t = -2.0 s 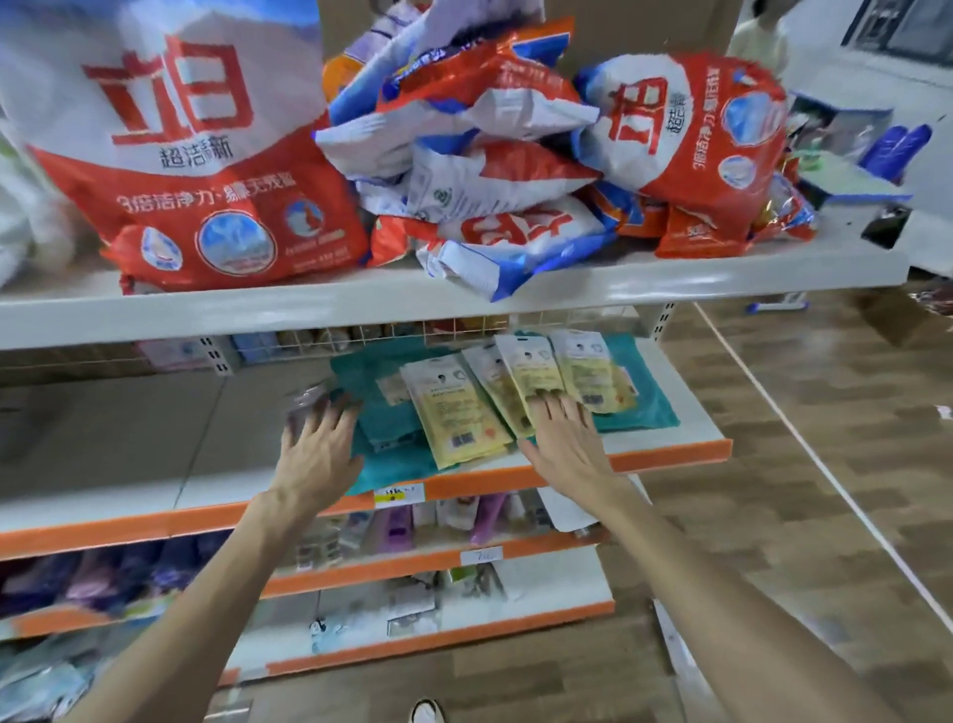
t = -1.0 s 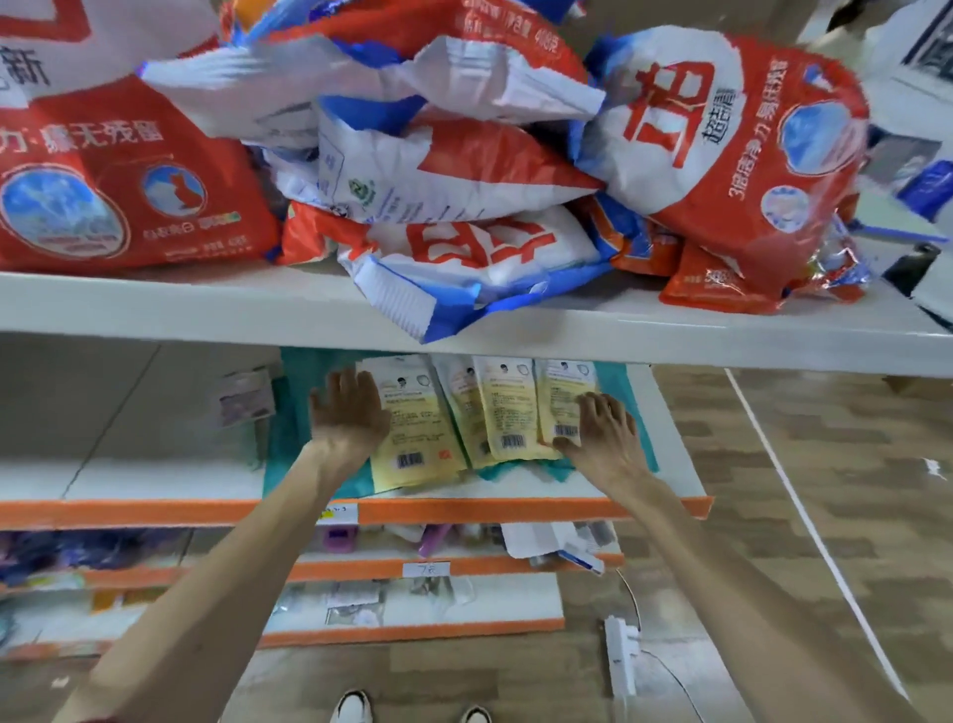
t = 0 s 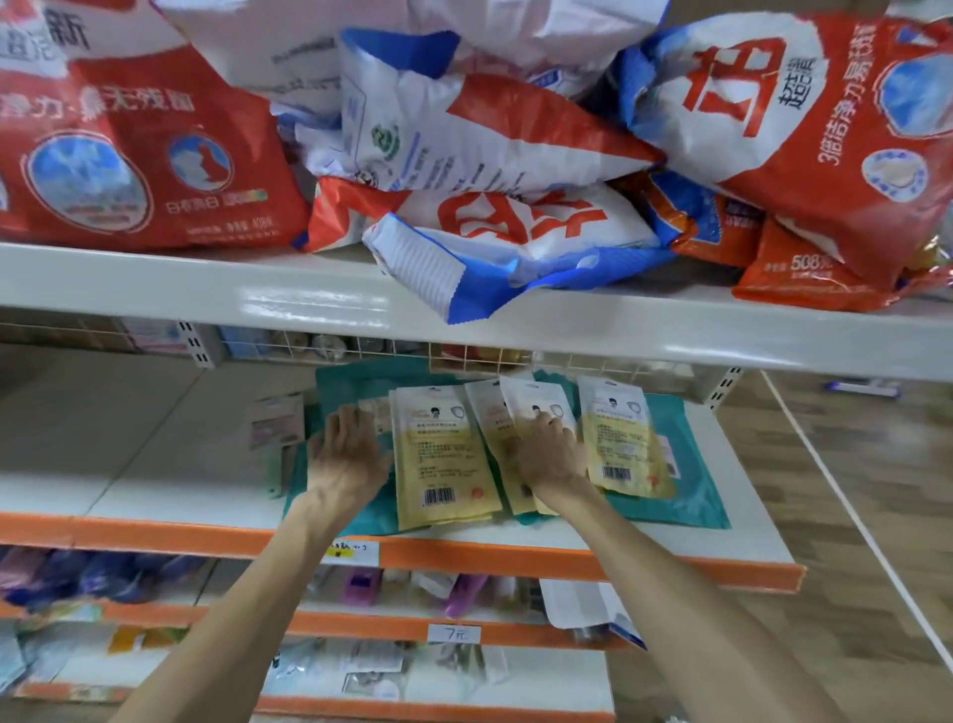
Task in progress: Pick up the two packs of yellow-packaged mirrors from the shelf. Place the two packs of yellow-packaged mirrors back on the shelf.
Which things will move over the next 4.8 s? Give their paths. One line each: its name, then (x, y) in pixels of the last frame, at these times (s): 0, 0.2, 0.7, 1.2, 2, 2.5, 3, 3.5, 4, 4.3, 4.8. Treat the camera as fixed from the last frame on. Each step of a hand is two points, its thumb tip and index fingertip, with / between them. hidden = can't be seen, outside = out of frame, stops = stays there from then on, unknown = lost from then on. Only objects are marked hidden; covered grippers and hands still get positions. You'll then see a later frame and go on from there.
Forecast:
yellow-packaged mirror: (539, 429) (546, 416) (576, 478) (570, 484) (561, 469) (569, 478) (599, 481) (476, 624) outside outside outside
yellow-packaged mirror: (441, 453) (441, 453) (442, 450) (450, 440) (426, 467) (417, 474) (392, 449) (149, 656) outside outside outside
left hand: (391, 446)/(365, 419) (411, 445)/(394, 414) (461, 454)/(399, 435) (433, 432)/(421, 412) (438, 445)/(402, 415) (423, 454)/(390, 410) (387, 415)/(376, 414) (148, 618)/(143, 623) outside outside outside
right hand: (529, 433)/(543, 421) (543, 418)/(538, 439) (596, 456)/(602, 467) (586, 477)/(599, 485) (574, 456)/(576, 464) (581, 463)/(581, 464) (609, 449)/(614, 447) (490, 592)/(512, 597) outside outside outside

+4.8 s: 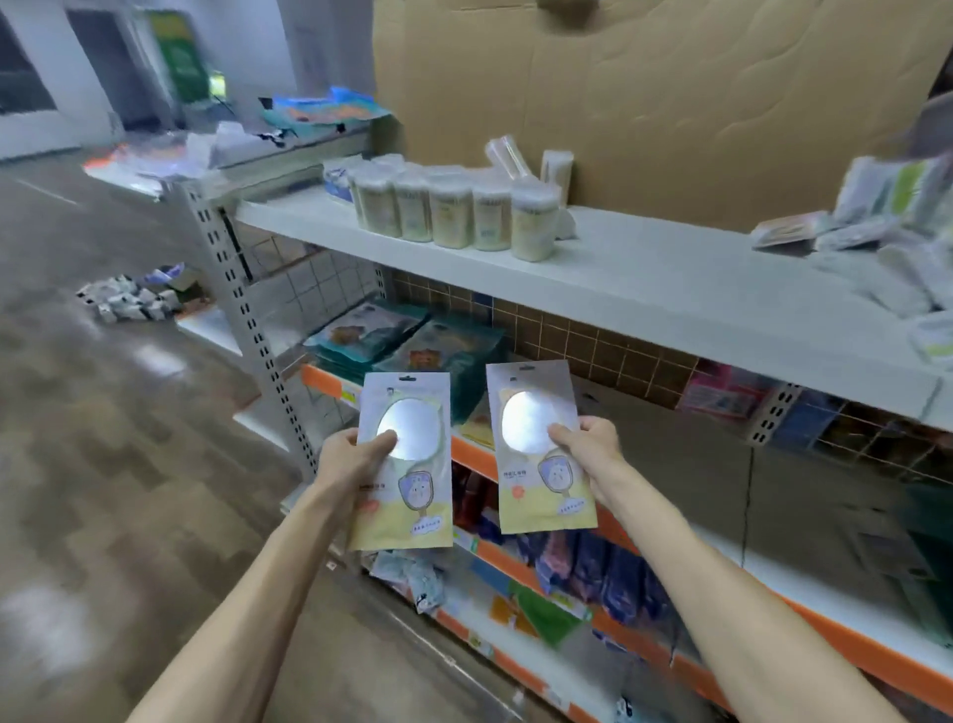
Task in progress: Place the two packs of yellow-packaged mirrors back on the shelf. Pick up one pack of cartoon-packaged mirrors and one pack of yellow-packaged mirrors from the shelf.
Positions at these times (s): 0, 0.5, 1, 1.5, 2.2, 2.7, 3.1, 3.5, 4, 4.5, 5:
yellow-packaged mirror: (541, 446) (523, 391) (540, 403) (514, 403) (498, 404) hidden hidden hidden hidden hidden hidden
yellow-packaged mirror: (404, 461) (407, 368) (416, 344) (411, 343) (426, 345) (486, 389) (505, 403) (509, 406) (501, 400) stops
left hand: (397, 436)/(389, 446) (406, 349)/(395, 357) (423, 324)/(422, 321) (412, 325)/(413, 322) (431, 326)/(431, 325) (490, 369)/(484, 368) (497, 393)/(494, 398) (504, 385)/(498, 367) (522, 394)/(541, 361) (513, 424)/(556, 386) (564, 590)/(649, 539)
right hand: (547, 434)/(558, 438) (530, 381)/(535, 383) (549, 385)/(562, 388) (518, 388)/(534, 398) (512, 410)/(532, 392) (588, 424)/(601, 431) (667, 484)/(684, 480) (622, 435)/(649, 422) (591, 413)/(607, 378) (575, 463)/(588, 415) outside/(726, 633)

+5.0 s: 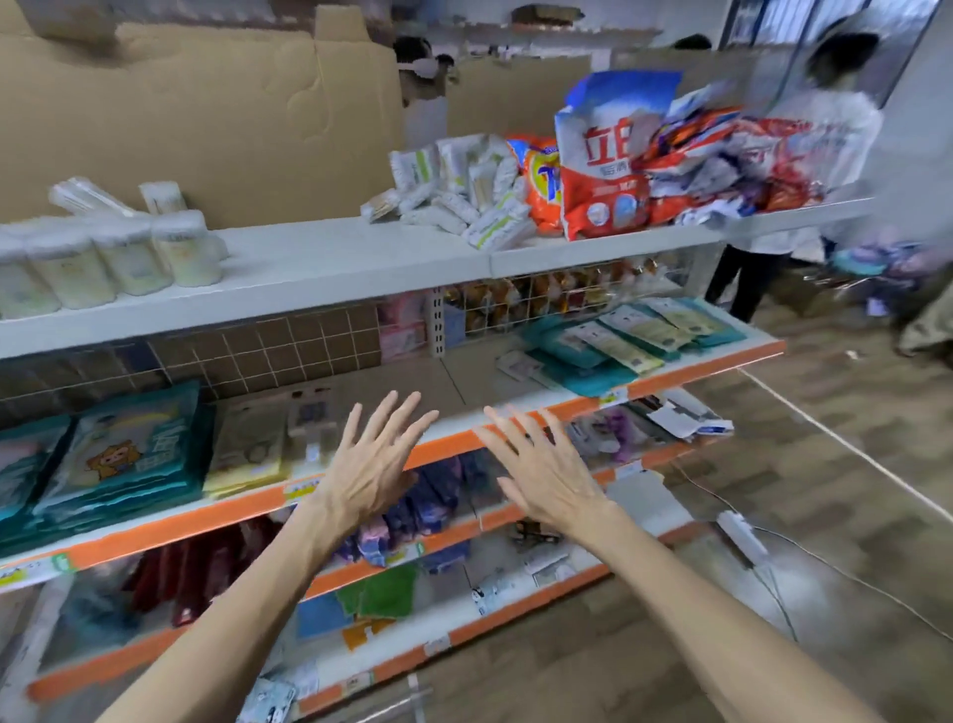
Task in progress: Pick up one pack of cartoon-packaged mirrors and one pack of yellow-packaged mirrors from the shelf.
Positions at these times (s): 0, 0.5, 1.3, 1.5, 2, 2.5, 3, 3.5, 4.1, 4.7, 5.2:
yellow-packaged mirror: (645, 328) (645, 328) (645, 328) (645, 328) (645, 328) (645, 328) (641, 330) (644, 334) (651, 333) (647, 354) (649, 351)
teal cartoon-packaged yellow mirror: (567, 344) (567, 344) (567, 344) (567, 344) (567, 344) (567, 344) (568, 343) (576, 339) (567, 345) (569, 339) (599, 317)
left hand: (400, 498)/(425, 421) (716, 433)/(703, 390) (706, 366)/(718, 322) (695, 356)/(701, 314) (645, 344)/(637, 309) (591, 355)/(568, 339) (575, 344)/(548, 358) (575, 350)/(571, 350) (573, 354)/(542, 353) (563, 340)/(541, 338) (599, 316)/(592, 304)
right hand: (507, 488)/(487, 431) (761, 456)/(760, 397) (787, 370)/(780, 329) (782, 346)/(767, 316) (732, 322)/(721, 300) (665, 315)/(656, 294) (635, 338)/(636, 322) (645, 339)/(644, 323) (674, 310)/(676, 315) (665, 335)/(672, 328) (663, 333)/(671, 323)

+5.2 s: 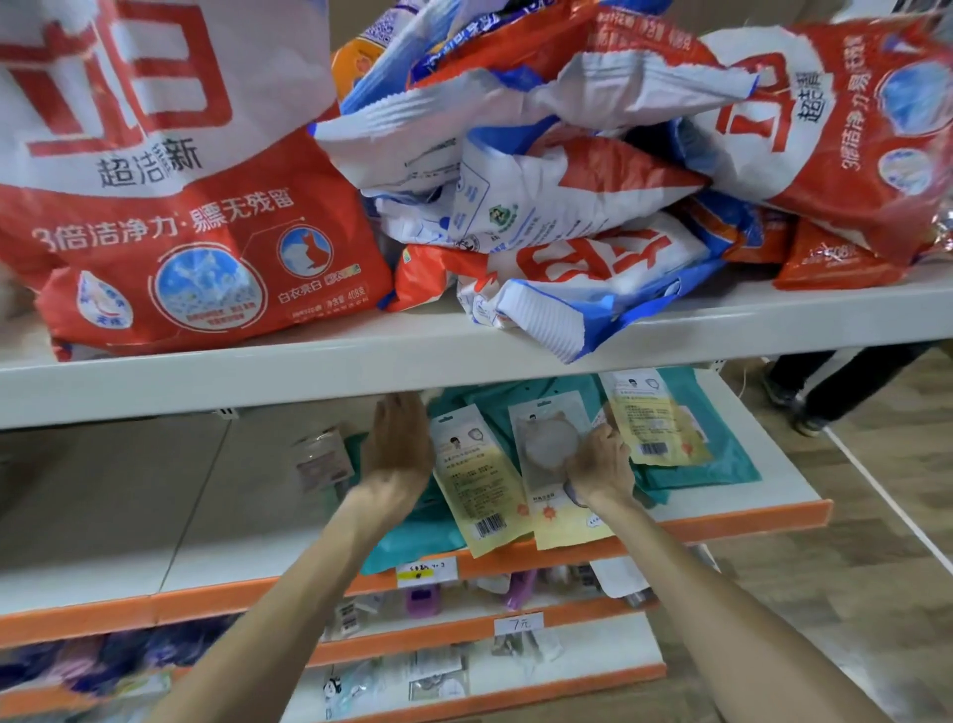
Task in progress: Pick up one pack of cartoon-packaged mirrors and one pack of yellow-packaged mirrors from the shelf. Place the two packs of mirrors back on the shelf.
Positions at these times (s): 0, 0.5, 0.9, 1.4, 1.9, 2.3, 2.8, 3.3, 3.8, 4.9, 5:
yellow-packaged mirror: (560, 470) (562, 470) (557, 468) (571, 465) (507, 573) outside outside outside outside outside outside
teal cartoon-packaged yellow mirror: (410, 432) (431, 485) (430, 483) (387, 463) (228, 642) outside outside outside outside outside outside
left hand: (413, 428)/(412, 400) (432, 448)/(398, 437) (422, 454)/(399, 463) (356, 427)/(342, 423) (193, 614)/(154, 648) outside outside outside outside outside outside
right hand: (572, 455)/(600, 436) (563, 442)/(598, 436) (563, 442)/(575, 444) (574, 412)/(582, 425) (516, 540)/(537, 559) outside outside outside outside outside outside

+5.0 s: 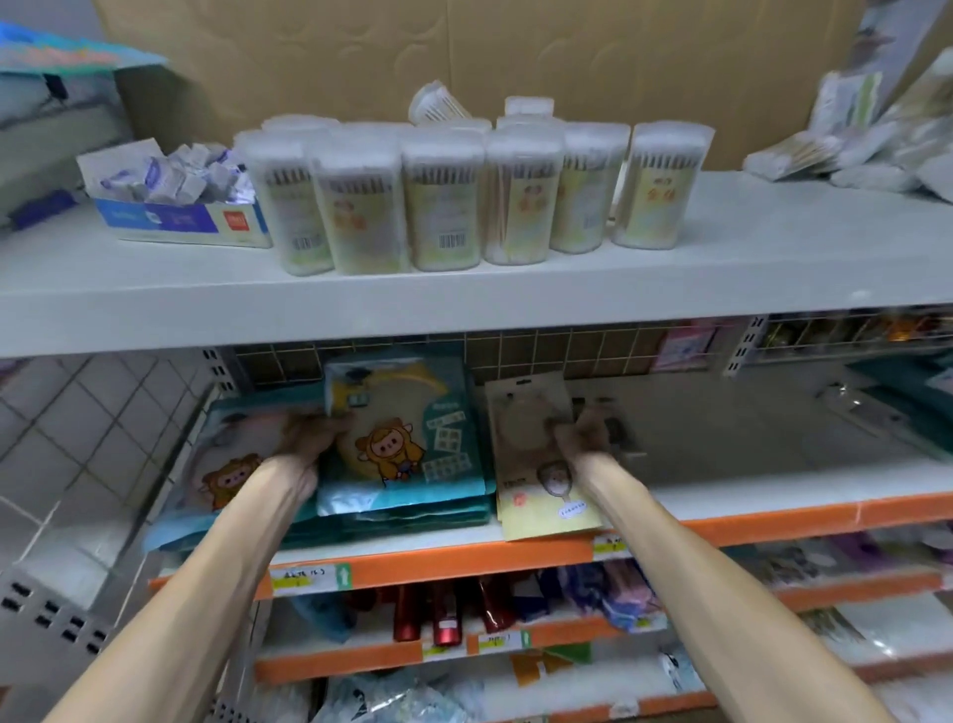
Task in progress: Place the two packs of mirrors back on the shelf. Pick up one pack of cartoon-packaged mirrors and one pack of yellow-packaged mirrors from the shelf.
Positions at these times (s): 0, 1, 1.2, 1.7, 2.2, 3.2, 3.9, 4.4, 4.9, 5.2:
left hand: (359, 417)/(355, 417) (366, 423)/(360, 429) (365, 415)/(350, 429) (403, 415)/(395, 358) (633, 497)/(592, 401) outside outside outside outside outside/(932, 396)
right hand: (542, 425)/(556, 432) (576, 433)/(585, 411) (597, 432)/(600, 421) (570, 441)/(572, 381) (700, 492)/(696, 419) outside outside outside outside outside

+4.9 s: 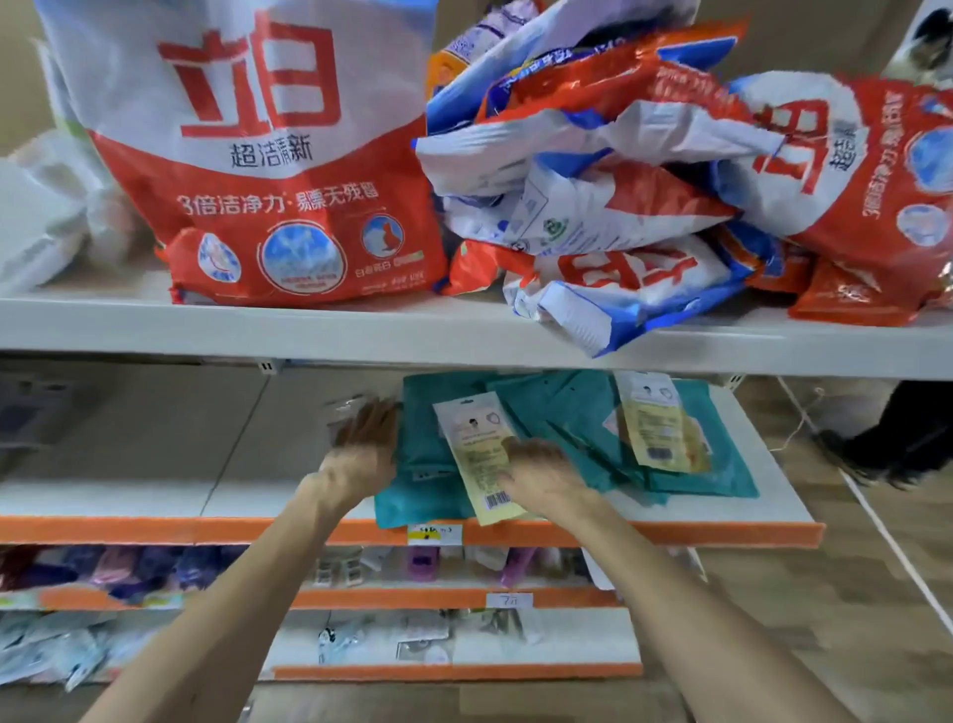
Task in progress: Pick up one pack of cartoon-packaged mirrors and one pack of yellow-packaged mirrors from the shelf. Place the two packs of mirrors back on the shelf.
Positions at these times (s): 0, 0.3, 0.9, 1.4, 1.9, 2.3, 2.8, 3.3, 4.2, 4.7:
yellow-packaged mirror: (485, 455) (483, 454) (502, 418) (567, 441) (561, 445) (566, 455) (561, 457) (568, 458) (570, 516) (314, 590)
teal cartoon-packaged grey mirror: (435, 420) (435, 420) (454, 420) (447, 417) (423, 424) (434, 450) (433, 458) (434, 452) (358, 518) outside
left hand: (382, 472)/(394, 429) (377, 447)/(382, 421) (424, 434)/(401, 427) (427, 420)/(428, 418) (419, 461)/(425, 428) (482, 448)/(459, 448) (428, 445)/(409, 444) (412, 428)/(406, 432) (322, 508)/(307, 513) outside
right hand: (506, 471)/(517, 455) (452, 478)/(485, 425) (532, 434)/(526, 439) (587, 441)/(581, 450) (567, 445)/(569, 445) (582, 442)/(585, 448) (561, 439)/(598, 422) (569, 431)/(579, 437) (578, 485)/(599, 495) (290, 570)/(321, 562)

